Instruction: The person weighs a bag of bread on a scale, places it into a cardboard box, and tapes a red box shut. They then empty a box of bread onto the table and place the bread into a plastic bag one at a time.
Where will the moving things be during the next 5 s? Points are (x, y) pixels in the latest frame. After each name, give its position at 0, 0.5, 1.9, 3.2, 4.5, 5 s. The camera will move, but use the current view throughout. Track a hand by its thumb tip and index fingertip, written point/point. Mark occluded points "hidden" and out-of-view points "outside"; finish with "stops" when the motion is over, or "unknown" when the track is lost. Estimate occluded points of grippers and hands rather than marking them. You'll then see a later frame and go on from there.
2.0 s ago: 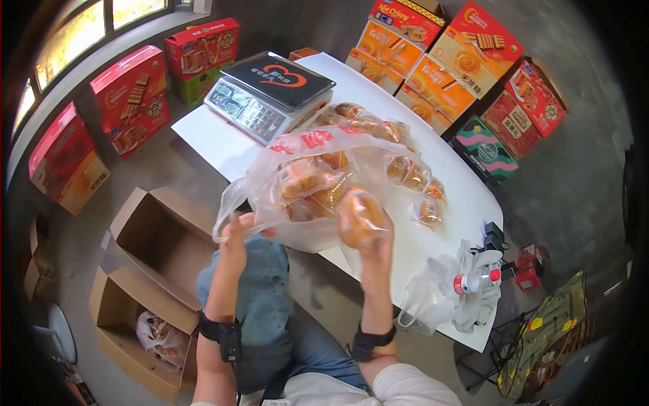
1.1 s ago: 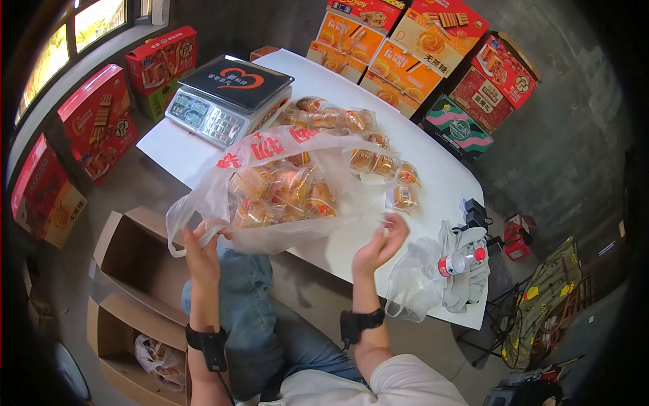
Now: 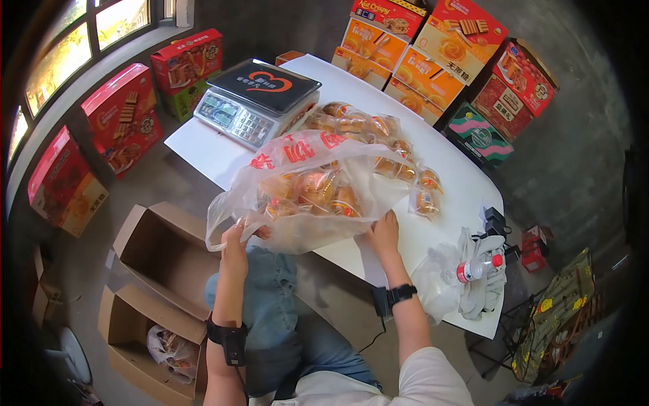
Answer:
white plastic bag with red print: (307, 191) (300, 194) (301, 196) (295, 198) (286, 197) (289, 200)
wrapped round bread: hidden (351, 262) (346, 278) (340, 215) (293, 196) (293, 196)
wrapped round bread: (425, 203) (425, 203) (425, 203) (425, 203) (427, 199) (394, 216)
left hand: (238, 223)/(260, 227) (236, 226)/(259, 230) (233, 227)/(253, 235) (234, 225)/(258, 224) (218, 217)/(249, 219) (221, 218)/(250, 222)
right hand: (368, 224)/(378, 206) (347, 281)/(368, 243) (366, 289)/(344, 251) (338, 239)/(357, 203) (413, 201)/(433, 188) (385, 227)/(401, 208)

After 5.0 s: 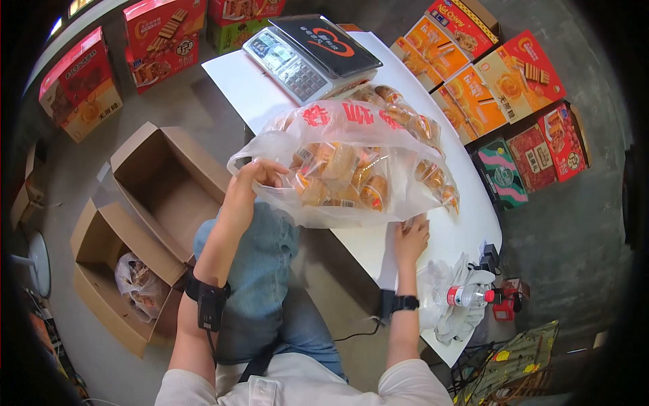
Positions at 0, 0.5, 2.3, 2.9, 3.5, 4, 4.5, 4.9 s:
wrapped round bread: (413, 218) (376, 253) (380, 274) (383, 289) (384, 286) stops
right hand: (401, 225)/(422, 213) (367, 264)/(392, 244) (401, 302)/(371, 245) (400, 291)/(389, 247) (407, 287)/(388, 247) (400, 291)/(388, 245) (405, 297)/(387, 245) (418, 283)/(388, 245)

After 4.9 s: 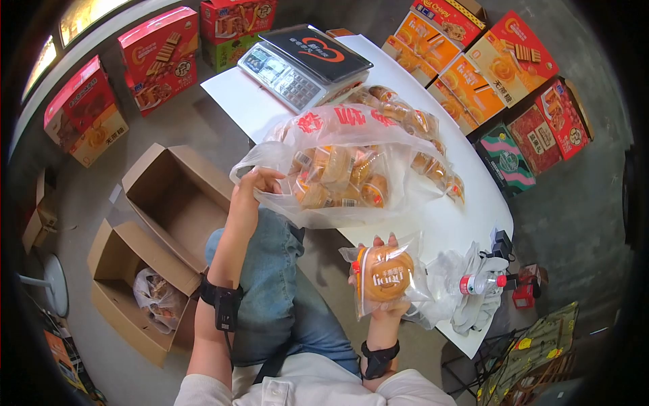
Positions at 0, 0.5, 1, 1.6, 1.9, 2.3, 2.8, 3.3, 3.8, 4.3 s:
wrapped round bread: (384, 273) (389, 271) (388, 271) (389, 272) (388, 271) (388, 271) (391, 267) (398, 238) (359, 171) (355, 181)
left hand: (255, 169)/(282, 179) (256, 170)/(284, 179) (258, 171)/(285, 180) (260, 171)/(286, 181) (260, 171)/(286, 181) (258, 172)/(286, 180) (258, 171)/(286, 180) (255, 172)/(283, 181) (242, 174)/(287, 184) (245, 167)/(290, 180)
right hand: (419, 269)/(389, 236) (407, 286)/(392, 235) (409, 284)/(391, 236) (414, 282)/(391, 236) (420, 270)/(389, 236) (419, 271)/(389, 236) (404, 287)/(392, 232) (407, 266)/(410, 223) (339, 188)/(341, 152) (347, 197)/(368, 162)

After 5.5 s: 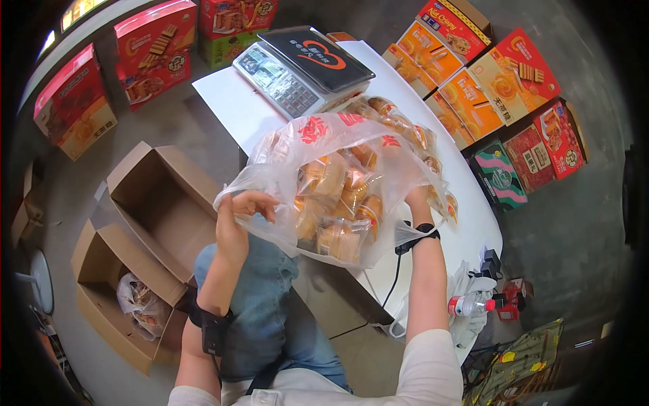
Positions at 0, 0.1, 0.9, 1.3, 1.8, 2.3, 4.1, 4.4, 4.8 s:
wrapped round bread: (416, 180) (415, 179) (423, 281) (405, 299) (373, 314) (333, 324) (340, 323) (340, 320) (347, 316)
right hand: (395, 172)/(404, 154) (395, 171)/(404, 155) (442, 273)/(437, 261) (441, 285)/(406, 249) (413, 282)/(354, 257) (375, 276)/(304, 273) (367, 290)/(351, 258) (367, 288)/(350, 258) (373, 283)/(348, 258)

